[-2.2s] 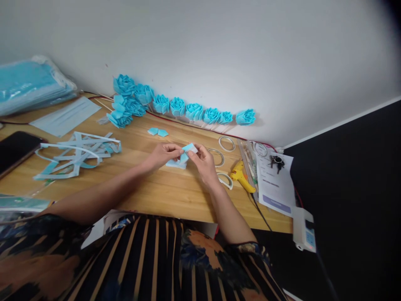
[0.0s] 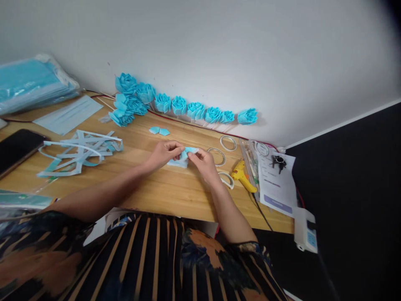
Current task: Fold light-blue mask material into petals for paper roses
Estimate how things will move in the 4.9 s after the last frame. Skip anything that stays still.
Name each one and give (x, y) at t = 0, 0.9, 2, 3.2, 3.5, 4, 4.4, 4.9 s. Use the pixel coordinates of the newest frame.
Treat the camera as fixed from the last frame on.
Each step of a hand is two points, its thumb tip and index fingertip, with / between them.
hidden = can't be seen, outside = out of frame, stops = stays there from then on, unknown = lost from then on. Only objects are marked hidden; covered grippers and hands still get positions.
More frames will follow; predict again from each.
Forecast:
right hand: (188, 153)/(189, 158) (187, 155)/(189, 149) (191, 152)/(192, 151) (192, 150)/(193, 154) (191, 151)/(192, 155) (189, 151)/(192, 156) (194, 149)/(193, 159) (191, 150)/(191, 154)

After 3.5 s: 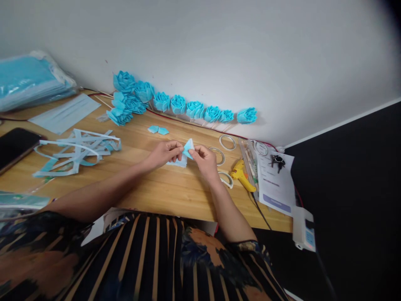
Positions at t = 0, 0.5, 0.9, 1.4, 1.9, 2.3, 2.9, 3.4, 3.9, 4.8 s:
left hand: (185, 150)/(180, 155) (185, 145)/(181, 155) (186, 152)/(180, 158) (187, 151)/(180, 158) (184, 147)/(178, 155) (187, 150)/(179, 157) (187, 151)/(179, 158) (188, 155)/(180, 159) (189, 159)/(182, 161) (189, 154)/(181, 160)
right hand: (190, 150)/(191, 154) (188, 151)/(191, 156) (193, 148)/(192, 158) (190, 149)/(190, 154) (187, 154)/(184, 152) (188, 152)/(188, 153) (188, 152)/(187, 150) (186, 152)/(185, 153) (187, 153)/(186, 153) (190, 153)/(180, 149)

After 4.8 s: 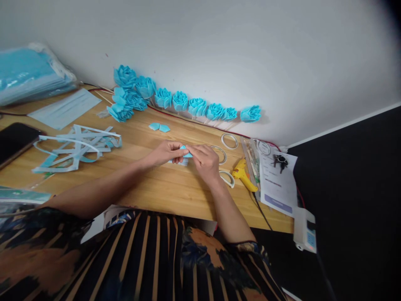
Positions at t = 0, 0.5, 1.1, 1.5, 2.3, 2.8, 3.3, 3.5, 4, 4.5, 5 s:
left hand: (191, 152)/(182, 158) (190, 150)/(181, 155) (188, 148)/(180, 154) (188, 149)/(181, 154) (188, 151)/(181, 157) (188, 150)/(181, 156) (187, 143)/(181, 155) (188, 146)/(182, 153) (188, 151)/(184, 152) (186, 147)/(180, 149) (184, 147)/(180, 148)
right hand: (192, 152)/(182, 147) (199, 146)/(192, 139) (196, 146)/(192, 148) (194, 148)/(193, 151) (193, 149)/(194, 151) (195, 146)/(191, 153) (192, 150)/(193, 154) (191, 151)/(192, 154) (190, 151)/(192, 155) (216, 150)/(214, 153) (204, 167)/(201, 167)

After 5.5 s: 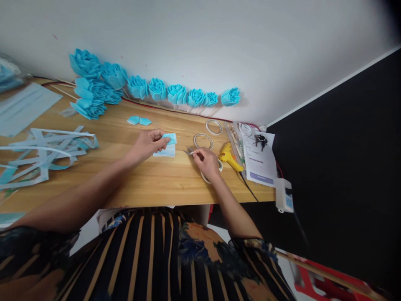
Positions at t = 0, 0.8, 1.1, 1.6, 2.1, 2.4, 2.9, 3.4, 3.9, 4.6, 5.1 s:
light-blue mask fabric petal: (169, 139) (170, 140) (170, 142) (171, 143) (170, 144) (172, 144) (172, 139) (166, 132) (168, 131) (169, 132) (176, 162)
left hand: (170, 140)/(164, 144) (172, 139)/(165, 143) (174, 141)/(165, 146) (175, 142)/(166, 147) (171, 139)/(166, 144) (172, 143)/(167, 147) (175, 142)/(169, 144) (166, 134)/(163, 136) (166, 134)/(163, 137) (168, 136)/(166, 135) (172, 140)/(176, 140)
right hand: (194, 154)/(192, 156) (179, 137)/(172, 137) (176, 140)/(171, 141) (177, 141)/(170, 142) (178, 143)/(167, 143) (184, 138)/(171, 132) (176, 140)/(175, 129) (186, 132)/(184, 124) (195, 152)/(189, 148) (213, 151)/(208, 146) (202, 150)/(201, 150)

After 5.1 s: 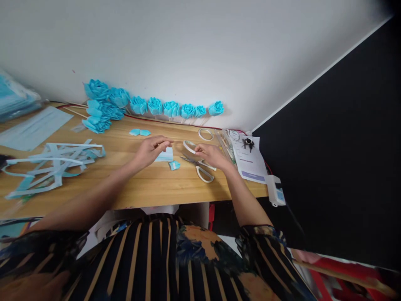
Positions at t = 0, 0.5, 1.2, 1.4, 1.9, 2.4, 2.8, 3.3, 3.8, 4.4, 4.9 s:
thin white tape roll: (191, 148) (180, 140) (169, 132) (168, 130) (173, 135) (178, 138) (176, 140) (186, 139) stops
white-handled scissors: (200, 166) (200, 166) (205, 159) (198, 163) (185, 159) (187, 158) (184, 165) (204, 160) (202, 163) (199, 154) (195, 153)
small piece of white tape: hidden hidden hidden hidden hidden hidden (163, 150) (176, 146) (189, 143) (181, 145) (179, 146)
left hand: (170, 144)/(173, 145) (173, 145)/(170, 151) (161, 132)/(162, 145) (159, 132)/(163, 145) (164, 141)/(169, 148) (168, 144)/(171, 151) (171, 142)/(169, 150) (185, 134)/(187, 133) (189, 144)/(185, 148) (178, 146)/(175, 150) (176, 145)/(175, 151)
right hand: (196, 153)/(195, 154) (204, 154)/(199, 147) (205, 163)/(204, 153) (199, 168)/(189, 163) (186, 164)/(175, 164) (189, 162)/(178, 164) (180, 175)/(174, 168) (203, 166)/(194, 160) (200, 169)/(192, 163) (201, 156)/(200, 151) (184, 147)/(182, 150)

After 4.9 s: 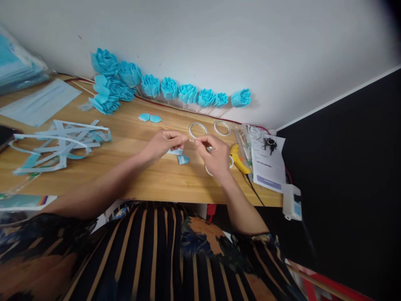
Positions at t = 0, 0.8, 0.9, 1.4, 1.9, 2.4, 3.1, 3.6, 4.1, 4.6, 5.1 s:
light-blue mask fabric petal: (183, 160) (183, 160) (182, 159) (189, 146) (184, 140) (183, 136) (184, 136) (184, 137) stops
small piece of white tape: (192, 140) (180, 141) (180, 142) (185, 140) (190, 139) (189, 140) (186, 139) (186, 140) hidden hidden hidden
left hand: (189, 139)/(186, 146) (180, 130)/(183, 135) (181, 132)/(184, 137) (189, 145)/(191, 145) (184, 140)/(181, 142) (182, 135)/(181, 138) (184, 137)/(182, 137) (185, 139)/(182, 139) (186, 143)/(182, 144) (184, 140)/(182, 142) (186, 143)/(183, 146)
right hand: (197, 142)/(195, 146) (189, 158)/(186, 147) (190, 158)/(187, 147) (197, 146)/(195, 131) (194, 137)/(196, 139) (193, 139)/(192, 141) (191, 139)/(190, 141) (191, 140)/(191, 141) (190, 141)/(189, 143) (197, 135)/(197, 127) (190, 140)/(191, 128)

